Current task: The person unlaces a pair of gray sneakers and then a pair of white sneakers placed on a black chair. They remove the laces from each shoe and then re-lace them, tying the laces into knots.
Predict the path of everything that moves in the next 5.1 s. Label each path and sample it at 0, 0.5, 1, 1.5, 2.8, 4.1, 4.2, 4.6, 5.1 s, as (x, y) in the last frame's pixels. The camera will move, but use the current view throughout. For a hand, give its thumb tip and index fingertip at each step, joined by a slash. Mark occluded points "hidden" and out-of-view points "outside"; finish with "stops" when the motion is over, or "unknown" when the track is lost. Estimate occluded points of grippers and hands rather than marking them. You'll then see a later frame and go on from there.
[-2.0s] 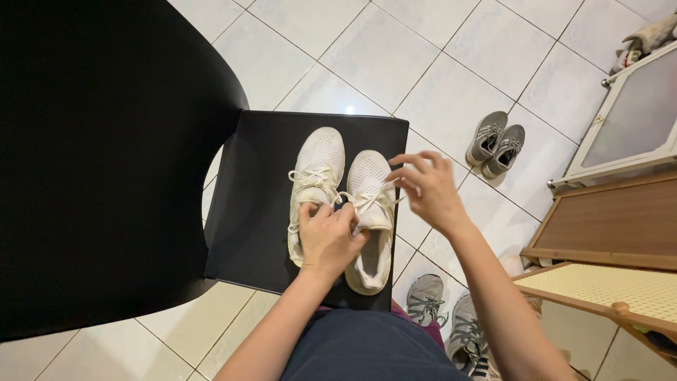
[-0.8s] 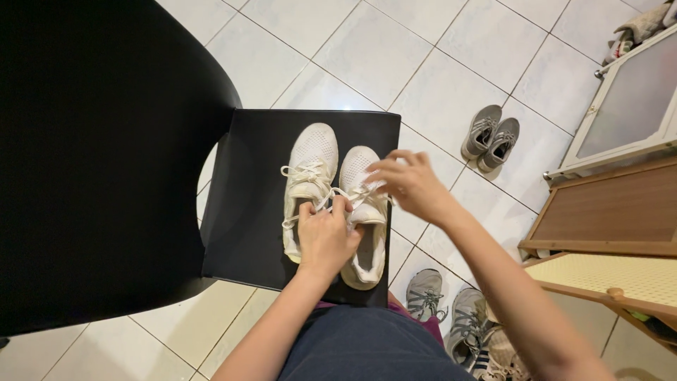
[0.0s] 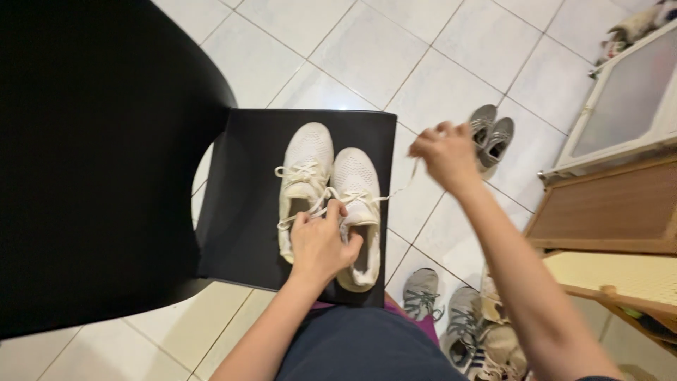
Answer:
white shoelace: (379, 198) (358, 201) (363, 200) (365, 204) (345, 201) (376, 206) (371, 204) (342, 197) (325, 185)
left hand: (353, 231)/(342, 215) (352, 204)/(343, 203) (358, 201)/(354, 199) (355, 201)/(354, 196) (315, 192)/(318, 187) (375, 207)/(380, 194) (361, 199)/(369, 192) (302, 184)/(307, 176) (374, 201)/(371, 198)
right hand: (427, 149)/(421, 153) (370, 210)/(372, 207) (376, 211)/(385, 210) (384, 211)/(388, 210) (382, 211)/(387, 215) (385, 212)/(391, 217) (385, 213)/(392, 217) (387, 211)/(396, 218) (384, 211)/(390, 211)

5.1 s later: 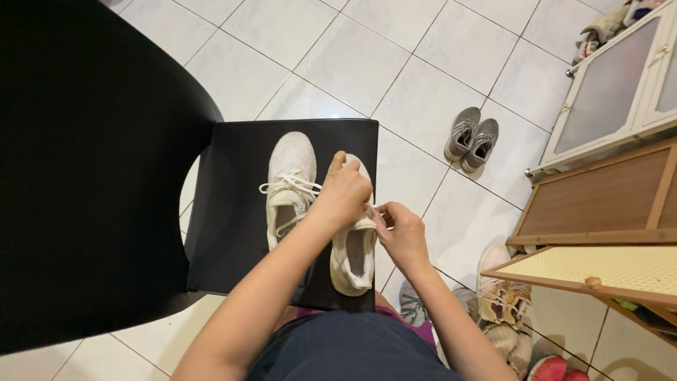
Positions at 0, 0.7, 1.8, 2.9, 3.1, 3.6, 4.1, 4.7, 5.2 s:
white shoelace: (313, 190) (346, 205) (342, 198) (355, 202) (352, 200) (331, 194) (348, 199) (356, 195) (330, 196)
left hand: (362, 204)/(360, 201) (329, 202)/(324, 198) (346, 211)/(331, 217) (330, 216)/(320, 222) (332, 213)/(323, 221) (333, 206)/(326, 212) (330, 210)/(323, 217) stops
right hand: (372, 213)/(378, 213) (374, 213)/(383, 216) (359, 208)/(358, 203) (388, 190)/(391, 189) (380, 192)/(377, 187) (346, 206)/(350, 201) (374, 184)/(366, 178) (391, 168)/(397, 170) (337, 208)/(340, 203)

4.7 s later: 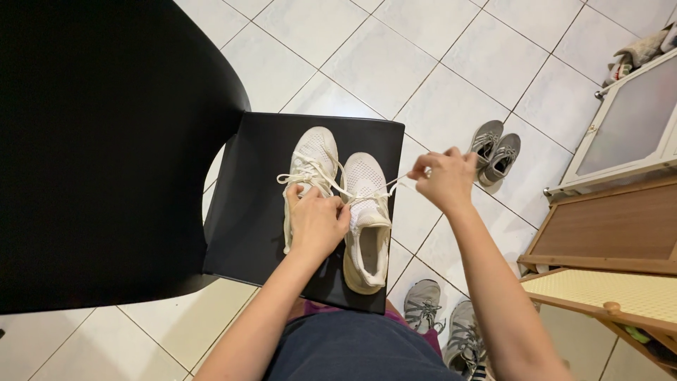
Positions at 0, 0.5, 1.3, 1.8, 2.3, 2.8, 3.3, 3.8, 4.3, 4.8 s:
white shoelace: (373, 195) (349, 193) (367, 199) (370, 199) (369, 200) (369, 198) (372, 187) (378, 194) (371, 200) (356, 204)
left hand: (347, 205)/(340, 213) (348, 204)/(340, 211) (367, 199)/(362, 198) (357, 199)/(357, 197) (369, 195)/(358, 198) (360, 200)/(357, 198) (369, 190)/(361, 184) (382, 190)/(380, 192) (370, 205)/(369, 192) (359, 211)/(357, 208)
right hand: (411, 172)/(417, 174) (355, 205)/(358, 201) (369, 204)/(383, 205) (383, 205)/(390, 208) (371, 208)/(380, 204) (380, 198)/(389, 204) (382, 199)/(389, 203) (386, 200)/(392, 205) stops

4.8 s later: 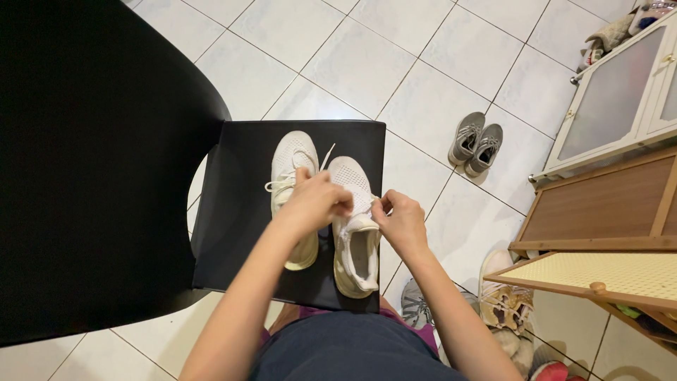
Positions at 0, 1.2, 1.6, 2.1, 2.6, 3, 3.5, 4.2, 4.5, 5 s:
white shoelace: (341, 208) (324, 183) (320, 198) (327, 192) (345, 187) (350, 196) (371, 190) (334, 194) (353, 196) (349, 194)
left hand: (344, 215)/(343, 212) (336, 219)/(339, 217) (305, 230)/(308, 225) (345, 212)/(331, 213) (333, 210)/(326, 215) (353, 211)/(336, 206) (339, 209)/(335, 198) (336, 203)/(332, 206) stops
right hand: (375, 203)/(381, 208) (375, 202)/(381, 209) (367, 205)/(375, 199) (337, 195)/(335, 194) (378, 171)/(380, 182) (372, 180)/(383, 185) (415, 171)/(430, 188) (344, 201)/(347, 197) (386, 187)/(385, 184) (362, 194)/(362, 185)

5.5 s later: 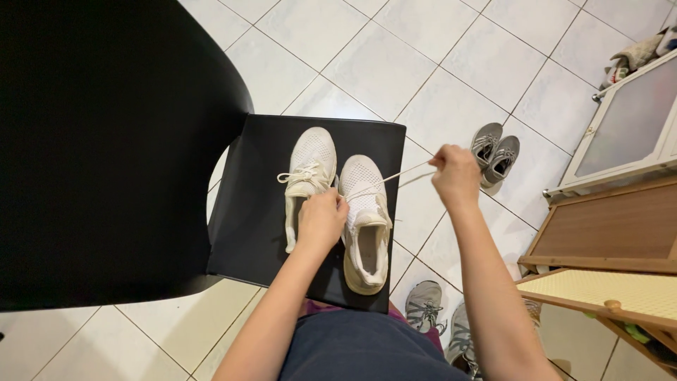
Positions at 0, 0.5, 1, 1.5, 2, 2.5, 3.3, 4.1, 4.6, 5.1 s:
white shoelace: (389, 179) (351, 198) (381, 182) (345, 200) (385, 178) (406, 163) (389, 155) (405, 131) (394, 128) (330, 194)
left hand: (343, 200)/(337, 205) (345, 200)/(339, 205) (345, 202)/(339, 208) (334, 204)/(327, 206) (382, 192)/(371, 168) (398, 150)/(398, 156) (368, 122)/(365, 115) (395, 63)/(394, 92) (395, 143)/(393, 161) (333, 225)/(332, 215)
right hand: (433, 161)/(430, 163) (358, 197)/(357, 192) (402, 181)/(392, 173) (352, 197)/(348, 194) (387, 151)/(383, 158) (446, 193)/(442, 195) (417, 175)/(407, 192) (408, 161)/(398, 162) (417, 101)/(403, 100) (324, 150)/(321, 158)

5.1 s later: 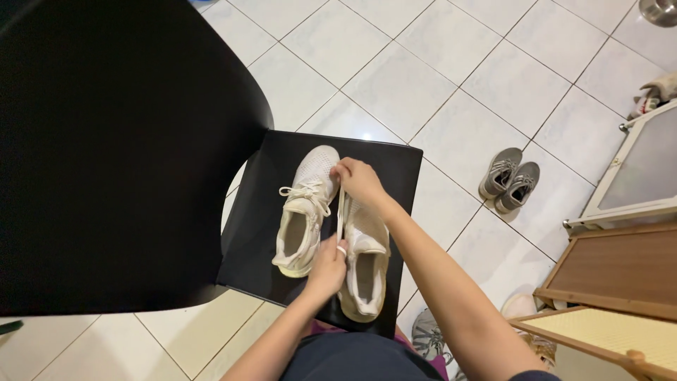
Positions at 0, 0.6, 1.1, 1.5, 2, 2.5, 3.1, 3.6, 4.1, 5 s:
white shoelace: (342, 212) (366, 203) (362, 211) (357, 212) (356, 212) (356, 220) stops
white sneaker (left foot): (306, 208) (306, 208) (306, 208) (306, 208) (306, 208) (306, 208) (308, 214) (304, 218) (304, 225) (307, 215)
left hand: (343, 242)/(342, 231) (355, 264)/(355, 234) (356, 274)/(365, 253) (355, 280)/(364, 262) (347, 286)/(359, 272) (295, 196)/(295, 185) (297, 188)/(301, 187) (291, 189)/(294, 193) (296, 193)/(297, 194) (300, 188)/(303, 192)
right hand: (338, 166)/(335, 174) (370, 155)/(366, 158) (363, 160)/(365, 155) (358, 159)/(362, 153) (364, 157)/(366, 150) (341, 185)/(333, 178) (326, 204)/(327, 199) (331, 203)/(335, 201) (323, 207)/(326, 202) (331, 206)/(336, 203)

